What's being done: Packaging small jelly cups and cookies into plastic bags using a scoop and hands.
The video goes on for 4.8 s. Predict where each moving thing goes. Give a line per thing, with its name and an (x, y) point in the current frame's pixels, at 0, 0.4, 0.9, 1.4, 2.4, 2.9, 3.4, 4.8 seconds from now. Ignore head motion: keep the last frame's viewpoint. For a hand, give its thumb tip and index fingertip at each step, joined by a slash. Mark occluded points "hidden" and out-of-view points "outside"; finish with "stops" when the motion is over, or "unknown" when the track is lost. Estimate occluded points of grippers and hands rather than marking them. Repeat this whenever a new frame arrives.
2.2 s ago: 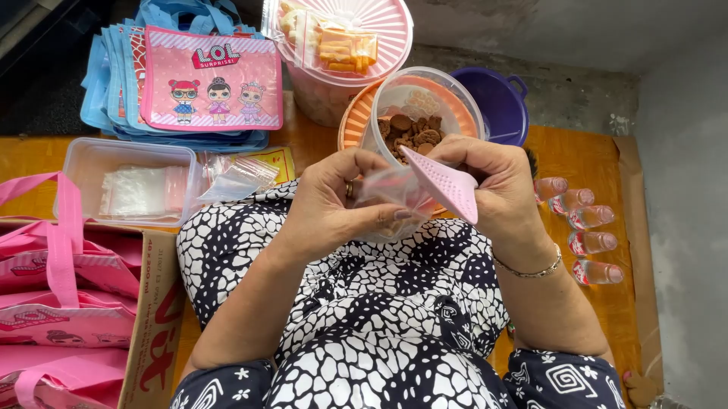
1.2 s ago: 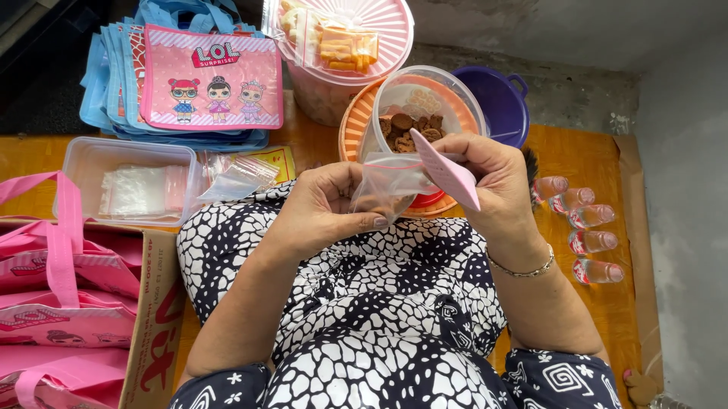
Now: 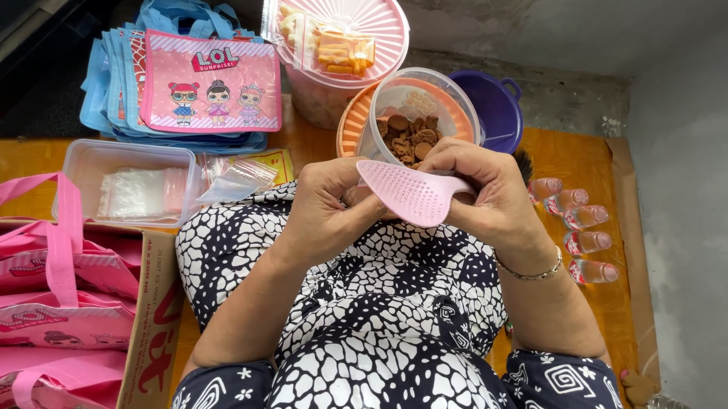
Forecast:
pink perforated scoop: (419, 195) (442, 199) (441, 198) (446, 195) (477, 179) (455, 150) outside (419, 7)
clear zip bag of cookies: (362, 195) (384, 193) (380, 191) (389, 191) (408, 191) (407, 179) (414, 3) (350, 40)
left hand: (402, 192)/(405, 185) (403, 194)/(404, 192) (400, 186)/(401, 182) (385, 188)/(385, 183) (388, 189)/(379, 188) (397, 139)/(408, 145) outside (302, 42)/(305, 40)
right hand: (413, 200)/(418, 187) (407, 200)/(415, 199) (417, 193)/(427, 194) (419, 190)/(425, 194) (433, 178)/(450, 198) (437, 161)/(430, 142) (454, 34)/(463, 36) (429, 35)/(429, 35)

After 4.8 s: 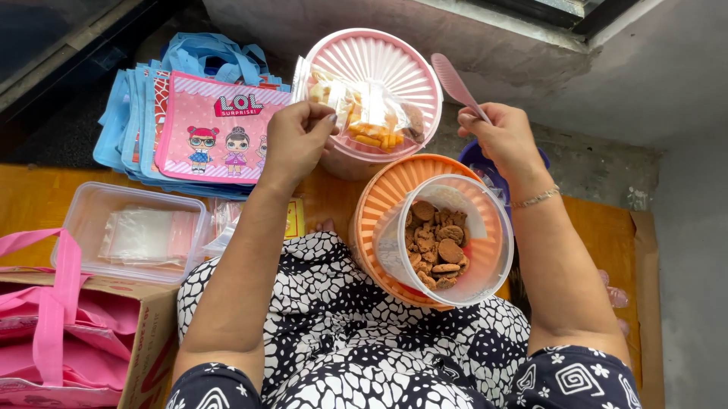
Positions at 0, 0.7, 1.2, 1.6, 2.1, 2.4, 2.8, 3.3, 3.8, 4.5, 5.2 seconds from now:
pink perforated scoop: (457, 86) (553, 206) (481, 227) (459, 219) (469, 227) (452, 174) (676, 222) (559, 183) (515, 199) (493, 214) (471, 229)
clear cookie container: (444, 240) (444, 240) (430, 253) (406, 254) (416, 251) (418, 260) (448, 268) (443, 290) (446, 283) (444, 281) (444, 274)
red ribbed lid: (438, 259) (438, 259) (438, 259) (422, 256) (427, 264) (425, 264) (558, 237) (472, 244) (465, 253) (466, 253) (459, 249)
left hand: (331, 117)/(335, 113) (366, 214)/(376, 204) (360, 237)/(353, 236) (334, 243)/(328, 243) (347, 241)/(339, 239) (352, 247)/(342, 247) (389, 248)/(374, 250) (417, 222)/(419, 212) (434, 256)/(427, 213) (427, 226)/(417, 186) (421, 229)/(421, 190)
right hand: (464, 116)/(463, 114) (525, 221)/(518, 220) (469, 238)/(472, 230) (448, 228)/(448, 224) (449, 230)/(454, 227) (446, 220)/(453, 220) (606, 237)/(615, 235) (511, 217)/(515, 206) (542, 220)/(530, 212) (471, 271)/(507, 213) (443, 280)/(483, 215)

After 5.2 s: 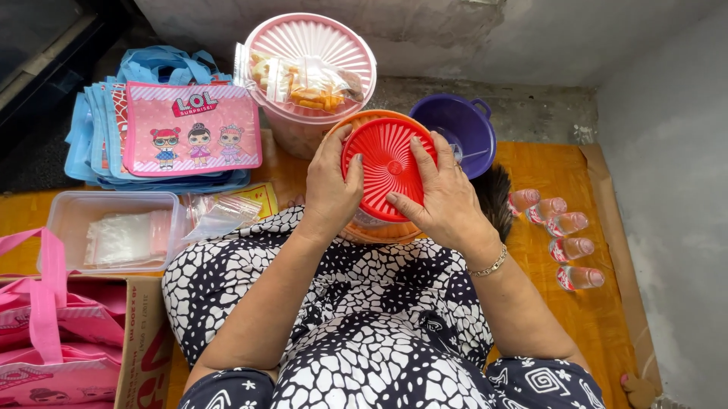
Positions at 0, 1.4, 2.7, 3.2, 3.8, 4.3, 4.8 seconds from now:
pink perforated scoop: (454, 145) (454, 145) (454, 145) (414, 167) (395, 151) (386, 165) (437, 155)
clear cookie container: (382, 189) (496, 213) (465, 207) (465, 207) (465, 207) hidden hidden
red ribbed lid: (392, 167) (526, 208) (468, 215) stops
purple plastic bowl: (456, 134) (456, 134) (456, 130) (451, 126) (520, 109) (391, 167) (386, 170)
left hand: (360, 160)/(353, 125) (347, 187)/(320, 165) (384, 200)/(377, 195) (441, 198)/(413, 201) (413, 192)/(402, 207) (412, 206)/(406, 222) (424, 221)/(410, 205)
right hand: (387, 200)/(412, 140) (566, 211)/(563, 214) (484, 165)/(485, 175) (480, 149)/(483, 150) (556, 164)/(557, 167) (472, 186)/(466, 194) (454, 224)/(446, 212)

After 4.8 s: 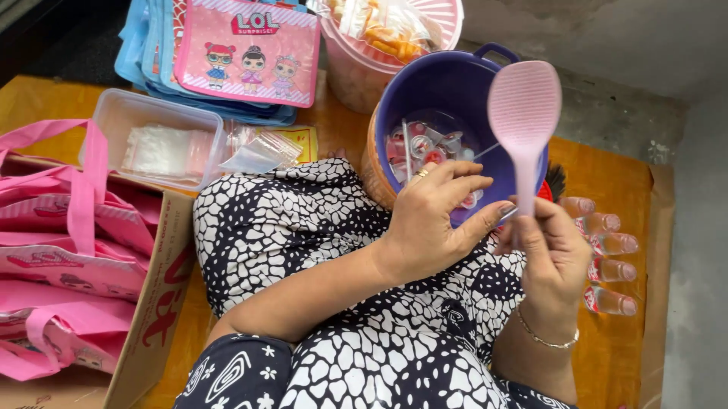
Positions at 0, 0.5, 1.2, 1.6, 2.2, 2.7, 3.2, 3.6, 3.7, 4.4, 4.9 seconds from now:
pink perforated scoop: (524, 134) (493, 153) stops
clear zip bag: hidden hidden hidden hidden hidden hidden (162, 120) (268, 145) (322, 177) (416, 262) (426, 245)
left hand: (503, 204)/(488, 183) (253, 115)/(256, 114) (194, 122)/(197, 125) (196, 160)/(197, 163) (203, 160)/(188, 154) (198, 161)/(184, 155) (162, 113)/(158, 118) (246, 148)/(251, 129) (285, 183)/(299, 166) (415, 319)/(425, 204) (419, 239)/(413, 213)
right hand: (523, 216)/(515, 200) (551, 179)/(570, 170) (452, 236)/(452, 234) (461, 238)/(461, 235) (475, 242)/(474, 240) (463, 235)/(461, 233) (470, 236)/(468, 235) (444, 271)/(429, 249) (426, 278)/(410, 237) (429, 274)/(443, 285) (424, 257)/(467, 235)

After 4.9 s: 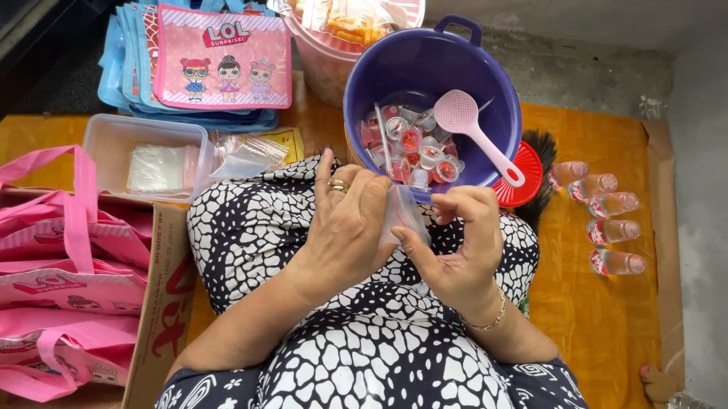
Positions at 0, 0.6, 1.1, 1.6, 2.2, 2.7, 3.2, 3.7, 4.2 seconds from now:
pink perforated scoop: (469, 125) (469, 125) (469, 125) (470, 123) (466, 127) (450, 144) (447, 144) (451, 144) (477, 129)
clear zip bag: (402, 216) (393, 203) (375, 200) (330, 184) (347, 194) (362, 200) (367, 199) (359, 197) (386, 170)
small jelly cup: hidden hidden hidden hidden (421, 143) (421, 143) (409, 155) (411, 142) (449, 138)
left hand: (397, 213)/(387, 187) (389, 215)/(374, 174) (373, 212)/(369, 174) (346, 196)/(336, 163) (360, 207)/(353, 172) (379, 214)/(372, 178) (383, 214)/(376, 178) (379, 211)/(368, 173) (404, 186)/(384, 149)
right hand: (400, 227)/(437, 199) (392, 214)/(389, 215) (362, 228)/(370, 223) (480, 151)/(498, 130) (524, 126)/(499, 129) (486, 144)/(475, 137) (483, 141)/(476, 133) (492, 141)/(485, 132) (523, 124)/(513, 118)

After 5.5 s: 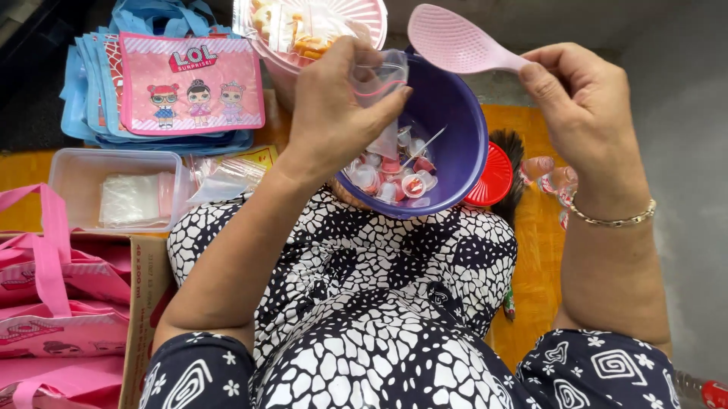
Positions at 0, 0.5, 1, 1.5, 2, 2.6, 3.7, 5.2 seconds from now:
pink perforated scoop: (469, 48) (434, 128) (413, 133) (439, 126) (409, 146) (421, 164) (398, 139) (478, 98)
clear zip bag: (380, 93) (308, 103) (315, 131) (311, 144) (328, 158) (318, 167) (327, 173) (369, 95)
small jelly cup: hidden hidden hidden (391, 151) (391, 151) (387, 159) (359, 137) hidden
left hand: (409, 90)/(382, 65) (343, 98)/(303, 74) (350, 131)/(316, 108) (344, 142)/(313, 123) (358, 158)/(330, 135) (349, 168)/(321, 144) (360, 178)/(331, 149) (387, 89)/(369, 68)
right hand: (527, 67)/(518, 70) (470, 128)/(466, 135) (444, 133)/(433, 134) (474, 125)/(468, 126) (442, 146)/(431, 144) (453, 147)/(440, 157) (435, 130)/(427, 134) (526, 118)/(515, 123)

